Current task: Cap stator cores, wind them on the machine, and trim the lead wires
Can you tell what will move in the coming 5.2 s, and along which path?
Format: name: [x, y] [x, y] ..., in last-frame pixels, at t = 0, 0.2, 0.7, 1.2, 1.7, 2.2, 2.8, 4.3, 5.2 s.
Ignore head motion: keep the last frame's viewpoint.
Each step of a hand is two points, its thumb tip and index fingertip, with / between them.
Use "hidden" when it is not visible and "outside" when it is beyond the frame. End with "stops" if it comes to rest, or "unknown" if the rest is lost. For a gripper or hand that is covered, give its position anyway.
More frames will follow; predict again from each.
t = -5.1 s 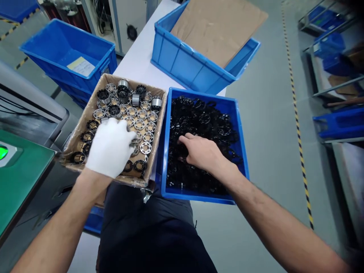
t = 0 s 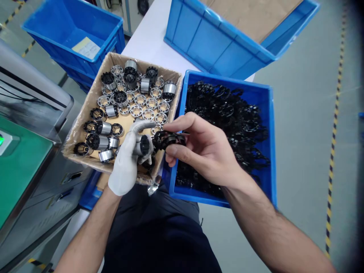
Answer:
silver stator core: [142, 146] [140, 144] [144, 141] [146, 143] [128, 140] [141, 138] [148, 144] hidden hidden
handful of black plastic end caps: [169, 141] [161, 142] [162, 141] [161, 143] [161, 136] [155, 135] [152, 144] hidden hidden
left hand: [128, 132]/[152, 125] [126, 134]/[149, 121] [138, 136]/[150, 119] [140, 132]/[153, 120] [115, 118]/[132, 137] [129, 124]/[147, 126] [146, 133]/[157, 128] [155, 126]/[155, 119] [173, 145]/[158, 140]
right hand: [162, 149]/[164, 133] [152, 142]/[143, 134] [154, 139]/[146, 130] [156, 141]/[148, 134] [155, 137]/[171, 131] [149, 153]/[154, 128] [145, 160]/[149, 144] [205, 159]/[199, 149] [163, 146]/[172, 132]

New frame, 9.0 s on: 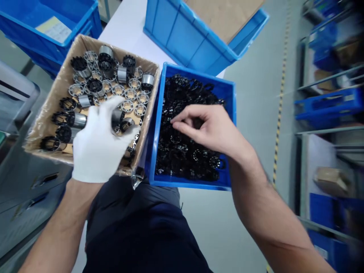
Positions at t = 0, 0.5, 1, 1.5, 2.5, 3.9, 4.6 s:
silver stator core: [117, 119] [124, 128] [130, 136] [126, 134] [131, 137] [131, 134] hidden
handful of black plastic end caps: [196, 123] [177, 130] [151, 138] [135, 132] [136, 136] [135, 134] hidden
left hand: [137, 127]/[124, 103] [118, 108]/[132, 117] [119, 122]/[138, 120] [127, 128]/[135, 112] [122, 127]/[138, 116] [127, 120]/[138, 117] [149, 102]/[142, 103]
right hand: [171, 129]/[169, 127] [182, 151]/[174, 148] [153, 134]/[147, 131] [137, 126]/[132, 127] [139, 131]/[133, 135] [136, 128]/[130, 130] [167, 140]/[165, 132]

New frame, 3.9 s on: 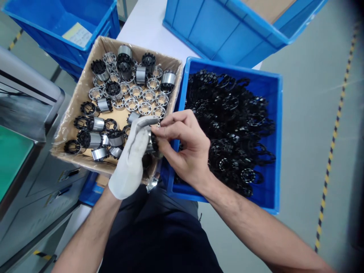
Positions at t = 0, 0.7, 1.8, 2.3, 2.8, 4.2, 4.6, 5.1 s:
silver stator core: hidden hidden [153, 142] [136, 140] [146, 136] [157, 149] [159, 150] [140, 151]
handful of black plastic end caps: hidden hidden [178, 143] [169, 132] [173, 133] [178, 149] [180, 151] [172, 139]
left hand: [147, 128]/[158, 123] [169, 103]/[161, 105] [183, 149]/[164, 138] [164, 132]/[150, 132] [145, 127]/[151, 125] [154, 144]/[165, 125] [160, 145]/[170, 129] [168, 145]/[161, 136]
right hand: [157, 135]/[150, 138] [188, 144]/[185, 135] [167, 150]/[163, 137] [159, 150]/[162, 128] [157, 158]/[169, 146] [160, 173]/[171, 160] [160, 175]/[169, 160] [168, 146]/[173, 133]

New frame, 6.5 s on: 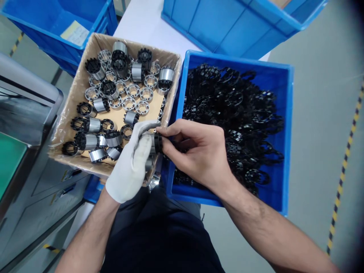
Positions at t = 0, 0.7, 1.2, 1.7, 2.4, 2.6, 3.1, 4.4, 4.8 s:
silver stator core: [152, 143] [148, 143] [143, 130] hidden hidden hidden hidden hidden hidden
silver stator core: [148, 164] hidden hidden [140, 139] [144, 149] [146, 147] [143, 142] [151, 148] [142, 136]
black plastic end caps: hidden hidden hidden hidden hidden [211, 148] [179, 146] [191, 140] [174, 132]
left hand: [151, 135]/[161, 124] [165, 143]/[166, 127] [134, 138]/[117, 106] [127, 112]/[156, 130] [144, 129]/[157, 139] [147, 135]/[156, 134] [135, 132]/[149, 121] [139, 132]/[157, 139] [133, 121]/[142, 113]
right hand: [162, 141]/[157, 139] [161, 146]/[161, 146] [189, 140]/[200, 140] [199, 145]/[196, 146] [202, 157]/[198, 158] [190, 152]/[201, 149] [138, 156]/[143, 136] [175, 103]/[166, 122] [177, 120]/[174, 121]

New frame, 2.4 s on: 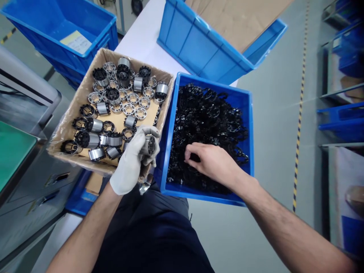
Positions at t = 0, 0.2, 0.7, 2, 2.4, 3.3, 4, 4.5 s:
silver stator core: [148, 145] [150, 144] [145, 141] [154, 144] [145, 135] [153, 140] hidden hidden
black plastic end caps: hidden [199, 148] [177, 143] [185, 139] [172, 133] [158, 139] hidden hidden
left hand: [150, 127]/[157, 138] [153, 132]/[157, 134] [140, 131]/[150, 124] [147, 129]/[157, 139] [140, 121]/[145, 116] unknown
right hand: [191, 159]/[187, 159] [183, 152]/[191, 150] [144, 150]/[147, 135] [174, 110]/[165, 125] [175, 123]/[172, 124] [157, 134]/[155, 136] [191, 135]/[190, 123] [192, 144]/[191, 136]

